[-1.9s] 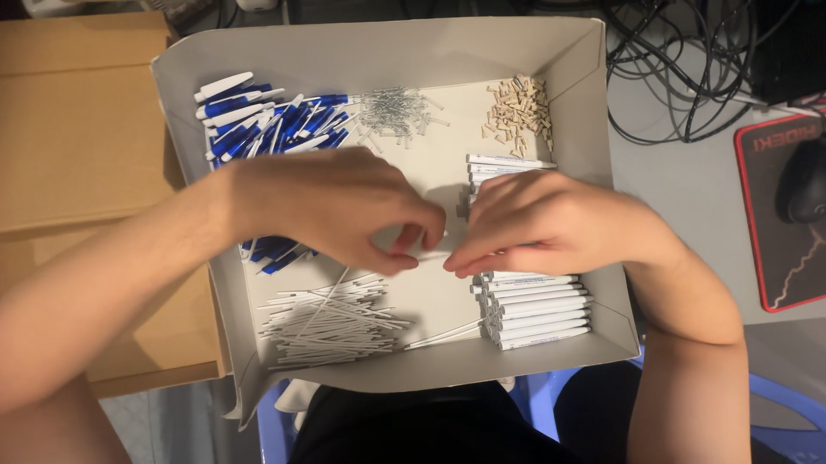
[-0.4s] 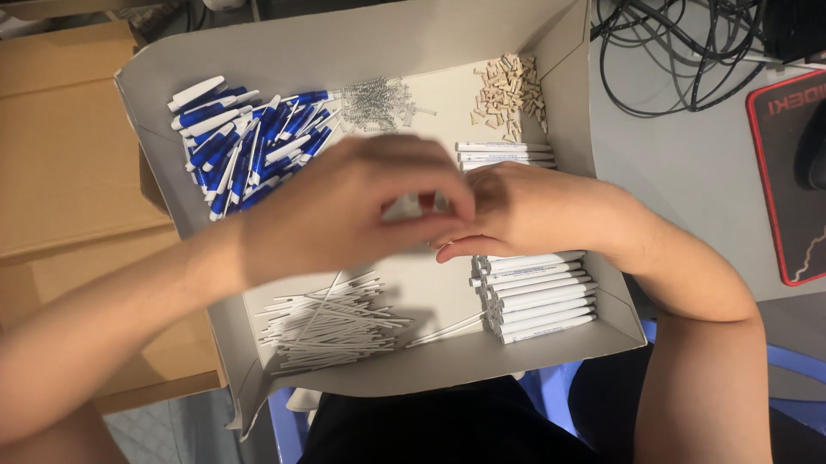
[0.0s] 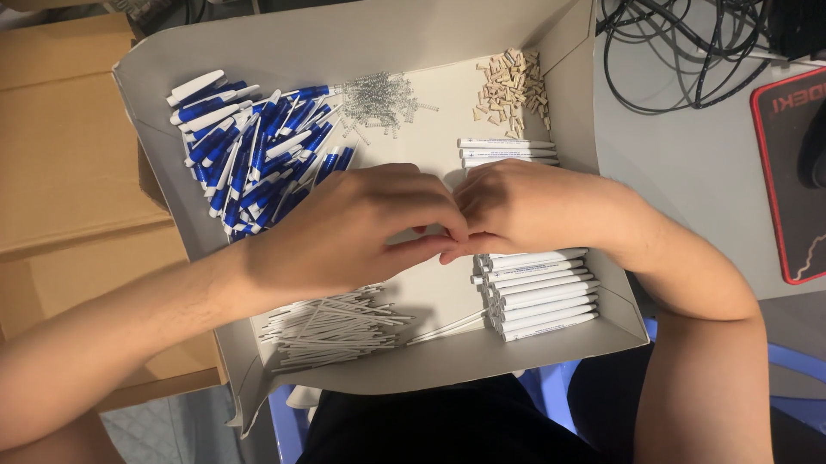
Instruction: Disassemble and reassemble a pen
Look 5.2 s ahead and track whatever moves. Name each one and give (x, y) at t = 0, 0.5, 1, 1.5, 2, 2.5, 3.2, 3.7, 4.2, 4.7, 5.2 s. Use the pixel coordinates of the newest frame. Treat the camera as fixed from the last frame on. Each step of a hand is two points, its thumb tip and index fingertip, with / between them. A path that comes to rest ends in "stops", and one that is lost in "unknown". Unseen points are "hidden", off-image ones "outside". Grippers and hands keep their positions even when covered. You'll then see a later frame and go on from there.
thin white ink refill: hidden hidden hidden hidden hidden (450, 249) (447, 226) (452, 223) (445, 229) (385, 161) (383, 182)
small metal spring: hidden hidden hidden hidden hidden hidden (445, 192) (446, 164) (450, 174) (434, 152) (434, 182)
white pen barrel: hidden hidden hidden hidden hidden hidden hidden hidden hidden (504, 163) (497, 185)
left hand: (458, 248)/(459, 245) (467, 255)/(469, 251) (464, 251)/(461, 252) (455, 250)/(457, 252) (454, 246)/(449, 250) (448, 245)/(440, 253) (450, 223)/(448, 218) (452, 203)/(444, 210) (450, 202)/(450, 206) (404, 167)/(409, 165) (418, 188)/(414, 173)
right hand: (451, 265)/(445, 254) (448, 262)/(443, 256) (450, 263)/(456, 252) (471, 220)/(474, 205) (504, 153)/(483, 134) (499, 162)/(486, 137) (502, 155)/(472, 141) (499, 155)/(481, 146) (483, 160)/(491, 154) (478, 165)/(467, 153) (469, 186)/(456, 175)

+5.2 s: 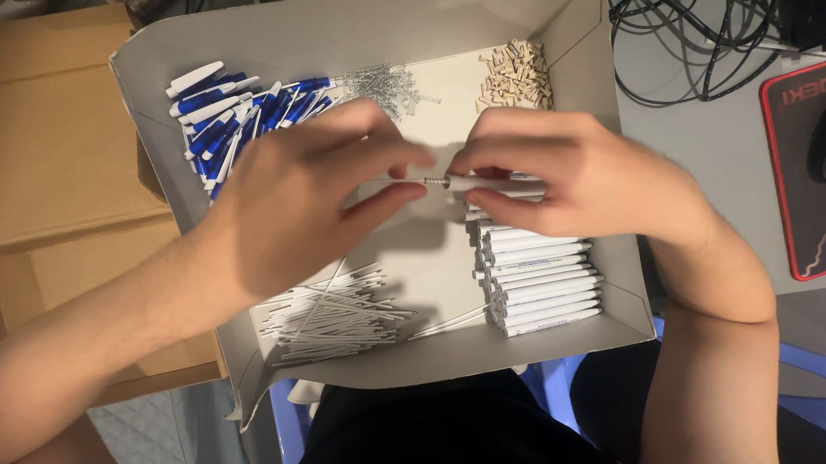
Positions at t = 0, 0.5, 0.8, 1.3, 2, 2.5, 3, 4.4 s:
white pen barrel: (501, 186) (456, 191) (449, 208) (457, 225) (451, 232) (454, 233) (455, 228) (451, 226)
left hand: (420, 188)/(416, 173) (439, 203)/(453, 174) (409, 194)/(432, 180) (437, 240)/(451, 226) (421, 232)/(446, 228) (434, 244)/(445, 243) (438, 242)/(458, 239) (434, 216)/(448, 227)
right hand: (472, 187)/(459, 175) (460, 209)/(457, 188) (453, 227)/(435, 205) (458, 241)/(458, 228) (458, 246)/(450, 228) (460, 243)/(460, 232) (467, 235)/(466, 225) (500, 42)/(531, 50)

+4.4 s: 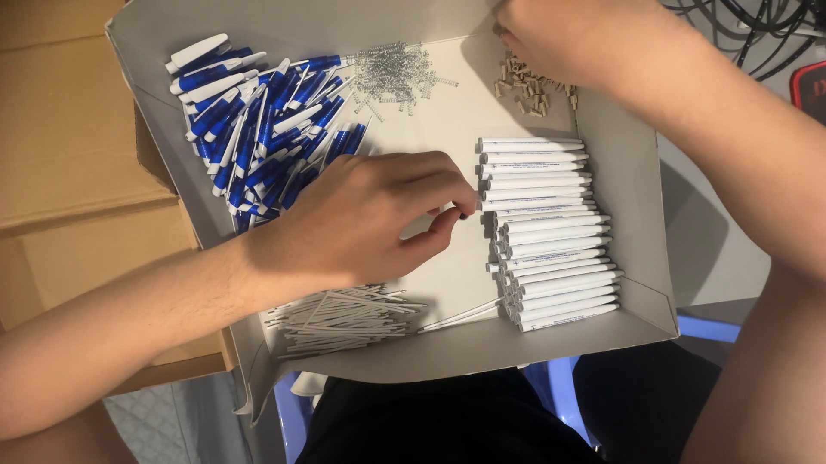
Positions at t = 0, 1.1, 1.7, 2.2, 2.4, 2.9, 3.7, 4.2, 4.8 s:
white pen barrel: (463, 215) (463, 210) (467, 216) (466, 219) (464, 220) (460, 219) (453, 217) (446, 219) (456, 228)
left hand: (446, 204)/(461, 216) (442, 198)/(460, 208) (467, 223)/(465, 215) (465, 224)/(462, 218) (465, 223)/(460, 217) (464, 220)/(456, 216) (226, 56)/(252, 35) (165, 53)/(160, 54) (146, 40)/(149, 52)
right hand: (513, 25)/(545, 34) (531, 92)/(531, 83) (507, 218)/(491, 203) (496, 208)/(494, 217) (494, 210)/(492, 224) (488, 204)/(493, 223) (491, 239)/(467, 223) (484, 243)/(458, 222) (475, 238)/(452, 225)

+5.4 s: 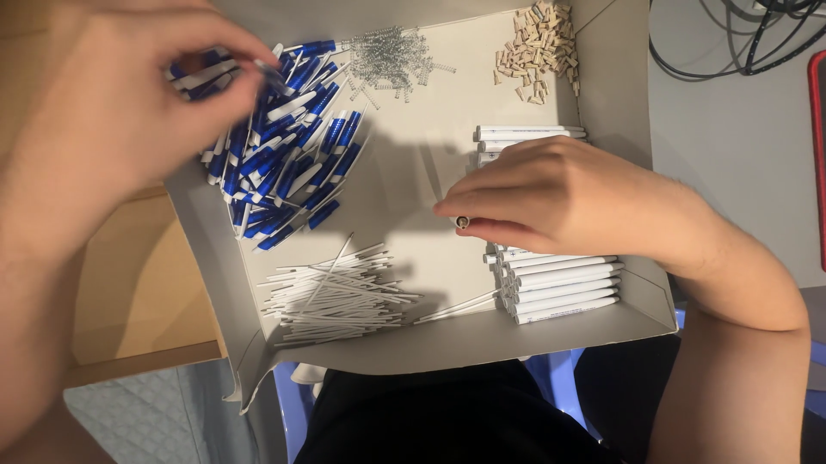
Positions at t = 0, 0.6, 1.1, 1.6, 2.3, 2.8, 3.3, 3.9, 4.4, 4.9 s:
white pen barrel: (462, 223) (464, 227) (479, 215) (480, 208) (487, 189) (499, 176) (494, 192) (429, 170) (457, 155) (426, 126)
small beige click piece: (462, 223) (464, 227) (450, 208) hidden hidden hidden hidden hidden hidden hidden
blue and white pen cap with clip: (265, 72) (399, 179) (418, 201) (414, 204) (403, 189) (398, 180) (362, 208) (297, 206) (322, 216) (299, 166)
left hand: (251, 78)/(263, 65) (385, 186)/(391, 170) (406, 210)/(428, 193) (412, 209)/(427, 195) (425, 201)/(428, 194) (435, 188)/(444, 191) (407, 206)/(408, 216) (338, 223)/(381, 190) (362, 227)/(407, 204) (345, 193)/(282, 157)
right hand: (465, 232)/(444, 213) (465, 236)/(441, 215) (459, 223)/(479, 211) (460, 220)/(486, 207) (457, 195)/(467, 200) (453, 182)/(469, 174) (456, 189)/(464, 181) (504, 146)/(490, 151) (528, 119)/(513, 114) (498, 106)/(491, 112)

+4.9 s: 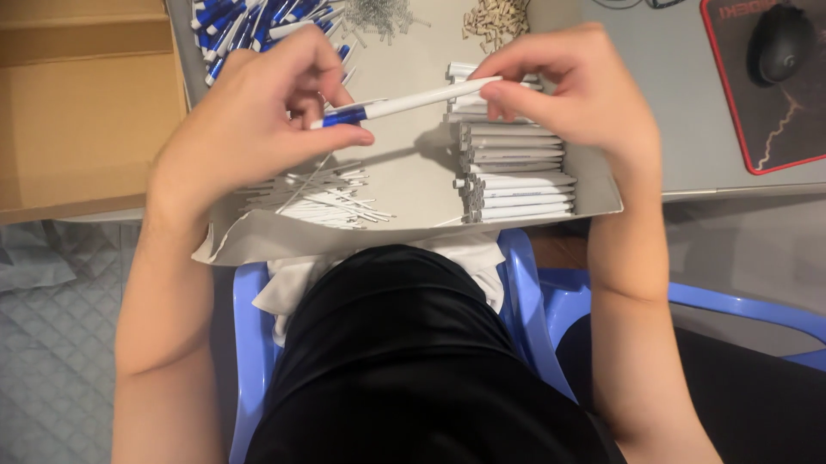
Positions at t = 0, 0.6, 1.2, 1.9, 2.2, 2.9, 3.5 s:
blue and white pen cap with clip: (339, 117) (344, 98) (350, 106) (351, 109) stops
left hand: (369, 145)/(330, 108) (343, 107)/(350, 90) (352, 117)/(358, 103) (356, 120)/(360, 109) (347, 125)/(361, 113) (346, 125)/(365, 113) (346, 118)/(366, 115)
right hand: (482, 88)/(477, 95) (476, 95)/(472, 99) (481, 91)/(477, 108) (484, 108)/(490, 96) (487, 109)/(486, 99) (490, 97)/(484, 104) (488, 104)/(477, 106)

